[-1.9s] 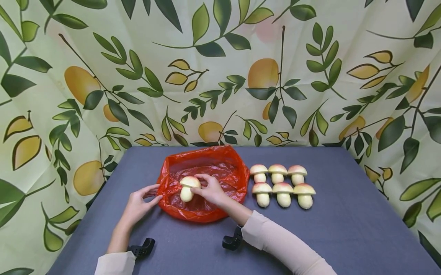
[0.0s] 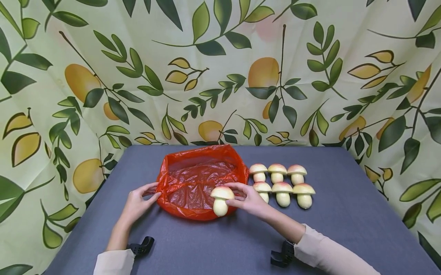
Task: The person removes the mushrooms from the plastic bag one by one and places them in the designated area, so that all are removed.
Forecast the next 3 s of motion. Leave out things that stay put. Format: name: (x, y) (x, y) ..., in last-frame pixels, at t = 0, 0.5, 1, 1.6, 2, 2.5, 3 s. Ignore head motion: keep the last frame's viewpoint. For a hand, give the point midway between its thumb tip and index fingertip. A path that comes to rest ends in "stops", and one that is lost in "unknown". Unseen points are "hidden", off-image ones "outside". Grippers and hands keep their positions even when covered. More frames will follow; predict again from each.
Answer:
cream mushroom with pink-tinged cap: (221, 200) (230, 207) (239, 212) (249, 218) (257, 221) (263, 222) (266, 219)
right hand: (227, 194) (235, 202) (243, 207) (254, 213) (262, 216) (268, 217) (271, 215)

